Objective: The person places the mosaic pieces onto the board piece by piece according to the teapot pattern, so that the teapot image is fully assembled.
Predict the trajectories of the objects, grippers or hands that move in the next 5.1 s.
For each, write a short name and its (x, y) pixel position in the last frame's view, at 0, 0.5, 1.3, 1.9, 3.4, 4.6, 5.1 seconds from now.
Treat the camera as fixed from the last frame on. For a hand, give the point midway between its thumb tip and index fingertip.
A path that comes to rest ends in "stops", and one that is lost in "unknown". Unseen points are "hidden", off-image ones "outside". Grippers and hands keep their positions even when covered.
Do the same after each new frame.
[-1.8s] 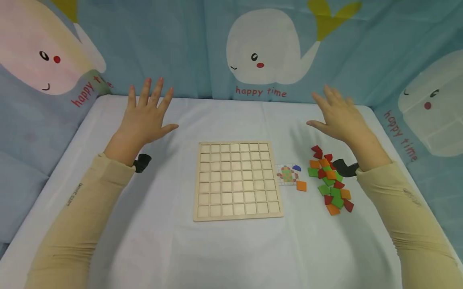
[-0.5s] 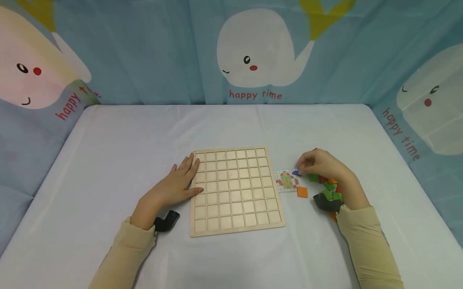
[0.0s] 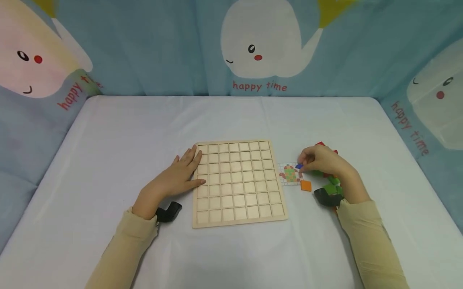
blue semicircle mosaic piece: (299, 166) (301, 162) (298, 154) (297, 153) (250, 142) (233, 147) (234, 148)
right hand: (298, 170) (299, 165) (297, 157) (295, 155) (247, 144) (230, 148) (230, 148)

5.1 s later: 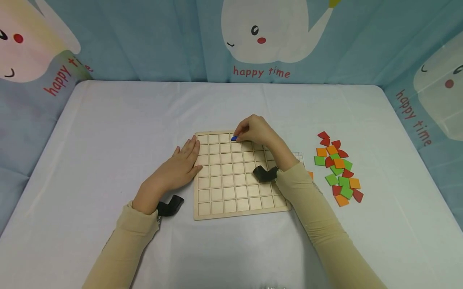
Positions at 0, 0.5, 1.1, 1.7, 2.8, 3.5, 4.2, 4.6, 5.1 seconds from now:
right hand: (231, 138) (232, 137) (257, 131) (286, 130) (325, 126) (323, 131) (323, 134) (322, 134) (322, 128)

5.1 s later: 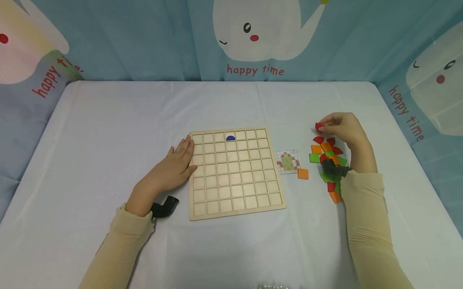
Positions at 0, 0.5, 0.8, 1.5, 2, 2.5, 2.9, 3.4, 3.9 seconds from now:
red quarter-circle mosaic piece: (319, 127) (308, 123) (299, 122) (271, 122) (259, 124) (244, 128) (237, 131) (229, 139) (221, 145)
right hand: (317, 125) (307, 122) (298, 121) (270, 120) (258, 123) (244, 127) (236, 131) (228, 138) (220, 143)

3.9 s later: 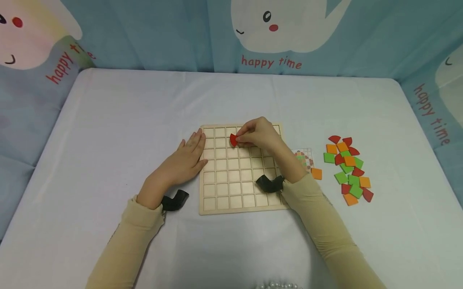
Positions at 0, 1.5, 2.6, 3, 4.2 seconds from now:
right hand: (233, 139) (231, 144) (229, 147) (224, 146) (231, 139)

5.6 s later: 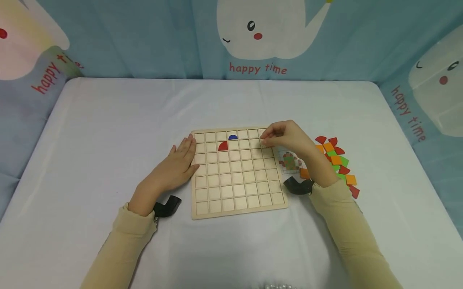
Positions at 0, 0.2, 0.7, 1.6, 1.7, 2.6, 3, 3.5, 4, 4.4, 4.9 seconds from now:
orange square mosaic piece: (305, 173) (305, 173) (305, 173) (305, 174) (305, 173) (306, 173) (306, 173) (309, 174) (314, 168) (315, 161) (304, 153)
right hand: (258, 141) (269, 147) (294, 160) (304, 173) (304, 174) (304, 175) (302, 176) (305, 177) (310, 173) (313, 164) (300, 155)

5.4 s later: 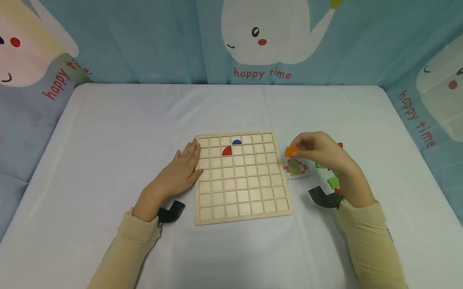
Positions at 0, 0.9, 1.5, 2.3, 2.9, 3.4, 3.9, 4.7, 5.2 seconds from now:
orange square mosaic piece: (292, 152) (262, 149) (245, 148) (240, 148) stops
right hand: (289, 154) (258, 149) (241, 146) (238, 145) (237, 145) (237, 145) (237, 146) (237, 146) (247, 141)

